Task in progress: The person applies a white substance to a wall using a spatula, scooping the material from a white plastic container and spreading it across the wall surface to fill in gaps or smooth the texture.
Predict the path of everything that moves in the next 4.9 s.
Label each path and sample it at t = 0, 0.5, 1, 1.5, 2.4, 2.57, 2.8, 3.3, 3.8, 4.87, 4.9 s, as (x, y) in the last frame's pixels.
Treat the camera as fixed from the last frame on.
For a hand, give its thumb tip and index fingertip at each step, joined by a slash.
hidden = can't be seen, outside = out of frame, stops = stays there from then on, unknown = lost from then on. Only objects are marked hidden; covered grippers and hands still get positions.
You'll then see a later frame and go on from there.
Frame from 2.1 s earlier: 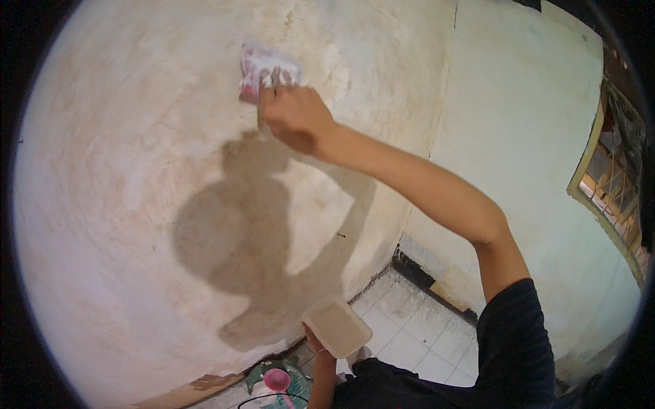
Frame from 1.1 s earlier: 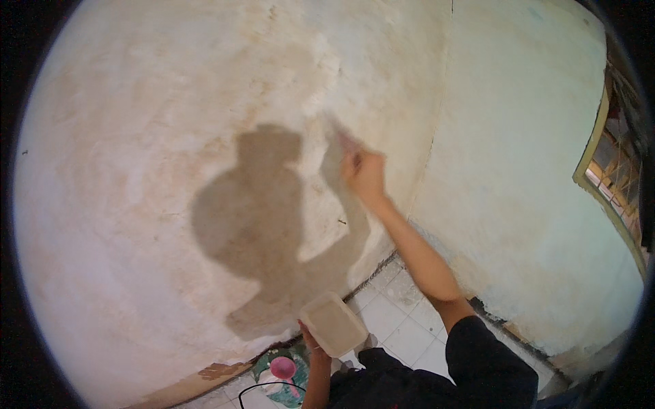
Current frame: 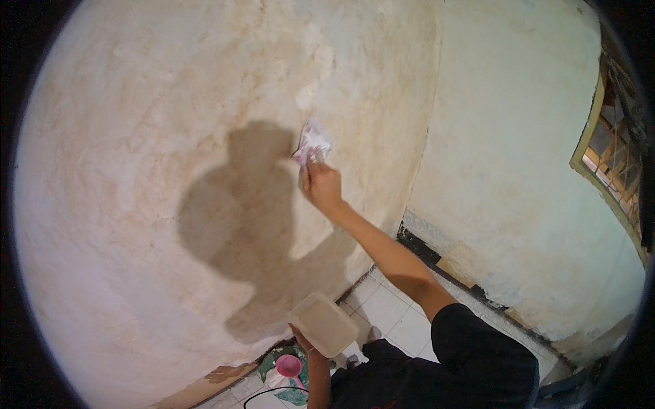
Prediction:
red plastic putty spatula: (312, 144) (338, 238) (347, 300) (359, 301) (334, 201) (318, 185) (315, 166) (333, 218) (322, 165) (335, 224) (331, 224)
white rectangular plastic container: (323, 325) (326, 328) (341, 311) (353, 306) (321, 306) (325, 312) (328, 316) (321, 327) (319, 330) (318, 333) (316, 336)
left hand: (290, 326)/(305, 311) (293, 328)/(307, 314) (308, 310)/(327, 293) (320, 301)/(348, 285) (285, 308)/(301, 291) (289, 314)/(306, 299) (292, 318)/(308, 304) (287, 330)/(301, 314) (286, 336)/(299, 319) (282, 340)/(294, 324) (282, 341)/(294, 325)
right hand: (305, 169)/(308, 161) (345, 245)/(341, 244) (355, 299)/(353, 293) (369, 293)/(367, 289) (343, 193)/(334, 192) (328, 170)/(321, 171) (322, 149)/(316, 152) (343, 211)/(334, 211) (333, 149)/(326, 153) (336, 217)/(330, 218) (334, 216)/(328, 217)

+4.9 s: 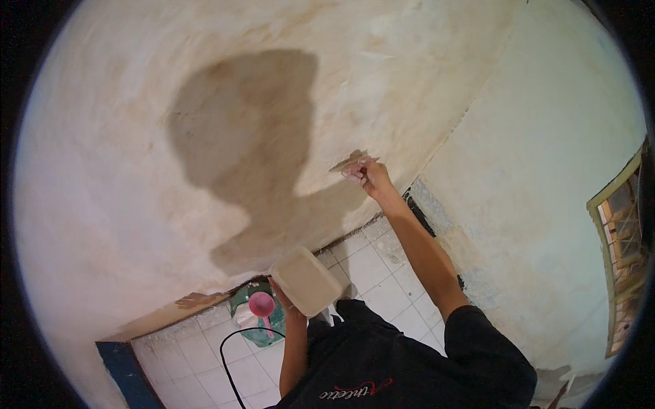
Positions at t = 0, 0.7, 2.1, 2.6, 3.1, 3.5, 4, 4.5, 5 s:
red plastic putty spatula: (355, 168) (392, 16) (344, 176) (353, 118) (405, 2) (440, 15) (377, 150) (408, 56) (463, 0)
right hand: (361, 160)/(355, 159) (415, 3)/(401, 4) (351, 173)/(346, 171) (369, 109)/(358, 107) outside (455, 7)/(431, 2) (388, 143)/(380, 143) (428, 47)/(413, 47) (480, 0)/outside

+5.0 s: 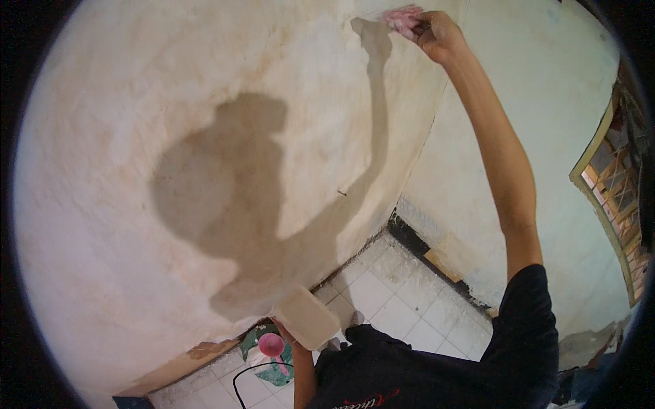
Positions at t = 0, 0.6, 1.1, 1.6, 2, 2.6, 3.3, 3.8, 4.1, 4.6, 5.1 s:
red plastic putty spatula: (401, 19) (318, 58) (357, 61) (361, 132) (363, 179) (356, 152) (343, 245) (318, 212) (332, 222) (376, 271) (387, 274)
white rectangular plastic container: (306, 318) (304, 318) (303, 321) (302, 322) (301, 323) (299, 325) (297, 329) (294, 336) (301, 322) (353, 289) (378, 287)
right hand: (416, 15)/(404, 13) (336, 93)/(335, 74) (378, 41)/(373, 44) outside (378, 166)/(371, 172) (368, 139)/(361, 143) (344, 242)/(341, 243) (324, 207)/(317, 205) (345, 230)/(337, 223) (383, 271)/(387, 269) (399, 273)/(401, 272)

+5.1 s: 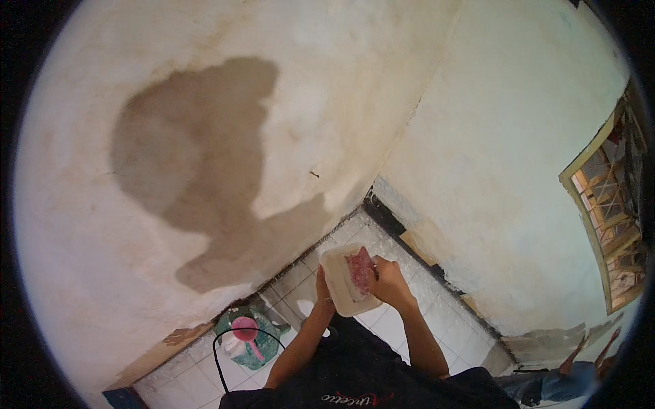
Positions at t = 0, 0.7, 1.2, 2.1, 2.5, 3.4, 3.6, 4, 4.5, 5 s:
red plastic putty spatula: (359, 271) (365, 256) (373, 197) (353, 93) (370, 115) (357, 91) (372, 51) (391, 44) (341, 168) (342, 80)
white rectangular plastic container: (350, 280) (358, 259) (350, 213) (321, 263) (304, 276) (295, 279) (302, 275) (300, 278) (291, 292) (295, 288)
left hand: (316, 265)/(341, 256) (327, 242)/(356, 235) (315, 203)/(338, 196) (287, 255)/(305, 243) (268, 272)/(283, 259) (262, 277)/(275, 263) (267, 273)/(282, 259) (266, 277)/(280, 263) (257, 291)/(271, 277) (267, 289)/(274, 276)
right hand: (372, 270)/(374, 269) (377, 252)/(374, 252) (388, 203)/(379, 200) (368, 79)/(360, 81) (392, 112)/(377, 109) (376, 78)/(368, 80) (389, 39)/(381, 40) (401, 41)/(391, 38) (348, 165)/(344, 161) (349, 61)/(341, 64)

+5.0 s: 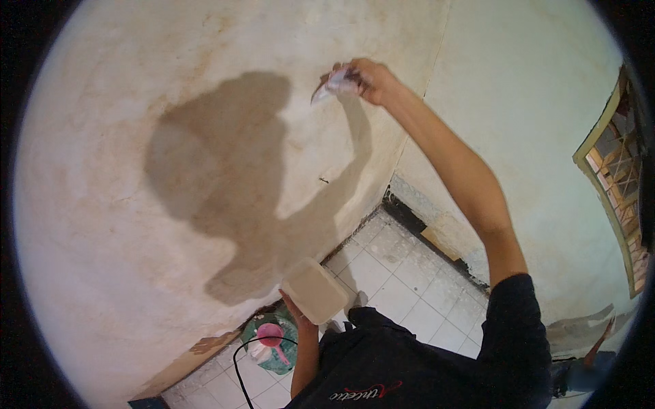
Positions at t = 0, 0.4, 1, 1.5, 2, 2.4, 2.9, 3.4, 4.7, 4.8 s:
red plastic putty spatula: (336, 84) (372, 38) (363, 152) (365, 52) outside (368, 57) outside (390, 5) (282, 80) (329, 39)
white rectangular plastic container: (314, 291) (325, 288) (313, 288) (316, 282) (315, 288) (309, 293) (310, 296) (308, 298) (294, 310) (294, 312)
left hand: (286, 294)/(293, 281) (290, 285)/(304, 273) (278, 288)/(293, 275) (282, 283)/(297, 268) (284, 286)/(297, 273) (277, 294)/(291, 280) (278, 297)/(293, 282) (275, 299)/(289, 284) (262, 315)/(275, 298) (261, 316)/(274, 299)
right hand: (340, 65)/(333, 68) (387, 34)/(374, 31) (367, 146)/(361, 149) (386, 34)/(378, 39) outside (386, 41)/(376, 47) outside (406, 8)/(396, 7) (288, 90)/(284, 71) (319, 54)/(318, 41)

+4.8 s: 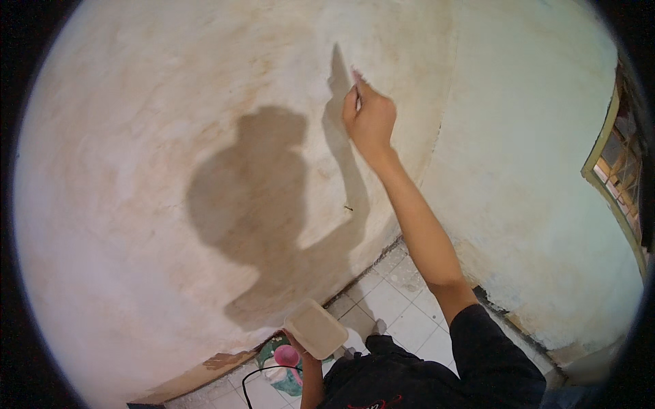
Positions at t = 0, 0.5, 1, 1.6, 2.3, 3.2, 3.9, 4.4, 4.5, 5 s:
red plastic putty spatula: (356, 82) (322, 130) (289, 105) (416, 143) (417, 159) (451, 227) (449, 205) (441, 233) (443, 234) (453, 241)
white rectangular plastic container: (316, 329) (315, 330) (316, 330) (327, 319) (366, 266) (421, 217) (422, 220) (426, 231) stops
left hand: (283, 332)/(297, 316) (283, 332)/(296, 317) (283, 333)/(299, 317) (295, 319)/(310, 307) (336, 257)/(352, 247) (397, 198)/(413, 196) (399, 200)/(413, 199) (405, 208)/(420, 209) stops
right hand: (349, 94)/(348, 83) (326, 133)/(325, 122) (295, 141)/(292, 133) (425, 154)/(422, 147) (434, 171)/(430, 170) (464, 248)/(463, 234) (458, 192)/(453, 194) (450, 212)/(451, 217) (451, 214)/(452, 218) (459, 221)/(459, 224)

